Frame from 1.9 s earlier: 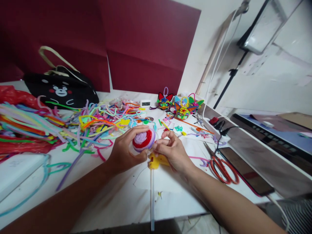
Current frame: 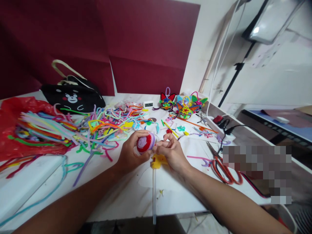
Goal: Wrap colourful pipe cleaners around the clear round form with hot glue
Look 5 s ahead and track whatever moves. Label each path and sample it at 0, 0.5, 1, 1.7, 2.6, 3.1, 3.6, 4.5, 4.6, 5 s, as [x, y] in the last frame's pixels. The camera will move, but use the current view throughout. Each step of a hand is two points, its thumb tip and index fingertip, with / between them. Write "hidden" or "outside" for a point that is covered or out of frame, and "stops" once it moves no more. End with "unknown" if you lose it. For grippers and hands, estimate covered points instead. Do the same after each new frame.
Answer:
clear round form wrapped in red and lilac pipe cleaners: [146, 144] [147, 144] [156, 135] [154, 136] [151, 137] [151, 138] [150, 137] [148, 139] stops
left hand: [151, 150]/[149, 137] [152, 151]/[149, 137] [149, 141]/[146, 127] [155, 146]/[151, 133] [155, 149]/[152, 134] [157, 149]/[154, 134] [156, 150]/[154, 134] [154, 149]/[147, 130] stops
right hand: [154, 149]/[166, 140] [156, 148]/[167, 140] [166, 138]/[175, 133] [163, 141]/[173, 133] [158, 143]/[170, 136] [159, 143]/[171, 136] [158, 144]/[170, 137] [155, 148]/[167, 139] stops

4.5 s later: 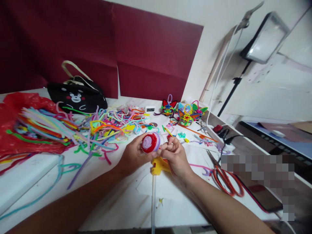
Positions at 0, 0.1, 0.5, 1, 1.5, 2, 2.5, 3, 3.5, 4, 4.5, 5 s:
clear round form wrapped in red and lilac pipe cleaners: [151, 143] [151, 143] [151, 143] [150, 143] [150, 143] [149, 142] [150, 141] [141, 131] [119, 117] [105, 113] [86, 108] [85, 109]
left hand: [156, 153]/[149, 133] [156, 153]/[149, 134] [155, 153]/[149, 134] [156, 152]/[152, 136] [154, 150]/[151, 136] [153, 148]/[151, 136] [155, 150]/[151, 132] [147, 139]/[139, 124] [120, 120]/[116, 120] [105, 114]/[105, 117] [92, 111]/[90, 111] [92, 112]/[89, 112]
right hand: [158, 151]/[170, 144] [158, 151]/[171, 144] [158, 151]/[171, 145] [158, 152]/[169, 144] [156, 151]/[166, 142] [159, 148]/[165, 141] [160, 146]/[167, 140] [163, 142]/[166, 138] [164, 138]/[163, 139] [144, 129]/[138, 129] [122, 120]/[123, 115] unknown

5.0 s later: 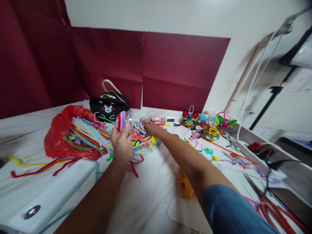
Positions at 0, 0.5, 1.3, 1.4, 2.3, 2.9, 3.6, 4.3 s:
clear round form wrapped in red and lilac pipe cleaners: [123, 121] [124, 121] [148, 131] [152, 134] [161, 138] [168, 150] [167, 157] hidden
pale cream pipe cleaner: hidden hidden [168, 125] [178, 132] [216, 157] [230, 164] [206, 172] [204, 180]
left hand: [129, 124]/[125, 124] [129, 124]/[126, 125] [155, 134]/[149, 127] [160, 137]/[153, 129] [168, 144]/[163, 137] [175, 157]/[167, 144] [171, 166]/[167, 150] [182, 160]/[183, 163]

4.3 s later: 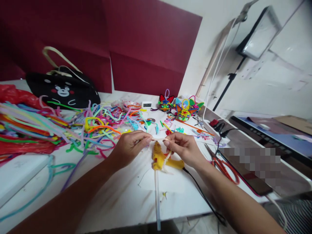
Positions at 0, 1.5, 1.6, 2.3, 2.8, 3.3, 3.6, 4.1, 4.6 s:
pale cream pipe cleaner: [169, 152] [158, 129] [157, 128] [158, 126] [155, 124] [155, 124] [156, 125] [158, 123] [155, 123]
left hand: [150, 139]/[153, 142] [136, 127]/[139, 128] [134, 125]/[137, 127] [133, 125]/[136, 124] [128, 123]/[132, 124] [127, 121]/[125, 127] [127, 122]/[126, 127] [129, 124]/[131, 125] [122, 121]/[123, 122]
right hand: [164, 142]/[165, 145] [179, 133]/[177, 133] [178, 132]/[178, 134] [183, 129]/[181, 128] [182, 126]/[182, 132] [184, 125]/[186, 132] [186, 123]/[187, 132] [189, 122]/[188, 129] [186, 124]/[187, 131]

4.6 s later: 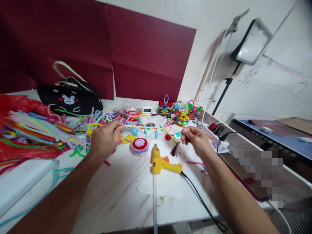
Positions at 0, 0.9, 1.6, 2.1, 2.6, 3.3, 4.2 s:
clear round form wrapped in red and lilac pipe cleaners: [140, 146] [140, 146] [140, 146] [140, 146] [140, 146] [141, 146] [151, 142]
pale cream pipe cleaner: [153, 128] [158, 133] [156, 148] [155, 146] [161, 143] [160, 143] [157, 146]
left hand: [122, 126]/[123, 128] [136, 134]/[136, 135] [149, 147]/[151, 150] [147, 144]/[150, 147] [136, 132]/[137, 126] [144, 154]/[141, 137] [150, 159]/[153, 133]
right hand: [181, 129]/[183, 135] [181, 135]/[181, 136] [161, 149]/[158, 149] [163, 147]/[160, 150] [167, 143]/[165, 146] [166, 145]/[165, 147] [165, 150]/[163, 151]

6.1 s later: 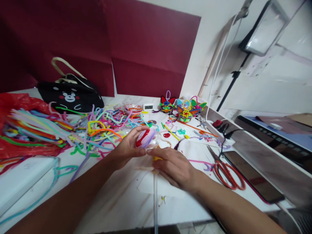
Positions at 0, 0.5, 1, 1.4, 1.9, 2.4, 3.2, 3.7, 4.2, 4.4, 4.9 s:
clear round form wrapped in red and lilac pipe cleaners: [147, 138] [145, 141] [149, 144] [146, 144] [148, 145] [147, 144] [141, 142] [147, 146] [150, 146] [150, 143] [144, 136]
pale cream pipe cleaner: [147, 168] [155, 157] [149, 167] [150, 167] [155, 157] [149, 168] [150, 165] [161, 142] [160, 141] [161, 139] [165, 136]
left hand: [148, 152]/[148, 130] [145, 159]/[146, 130] [146, 164]/[153, 130] [147, 162]/[150, 131] [149, 162]/[153, 130] [143, 156]/[151, 128] [149, 155]/[147, 131] [151, 157]/[153, 127] [154, 160]/[153, 126] [156, 155]/[152, 129] [151, 143]/[144, 129]
right hand: [158, 171]/[153, 170] [163, 160]/[159, 159] [162, 170]/[158, 170] [161, 170]/[156, 167] [161, 162]/[159, 162] [160, 172]/[155, 172] [157, 169]/[156, 169] [162, 146]/[163, 148] [161, 146]/[165, 148] [162, 145]/[167, 145] [166, 144]/[169, 143]

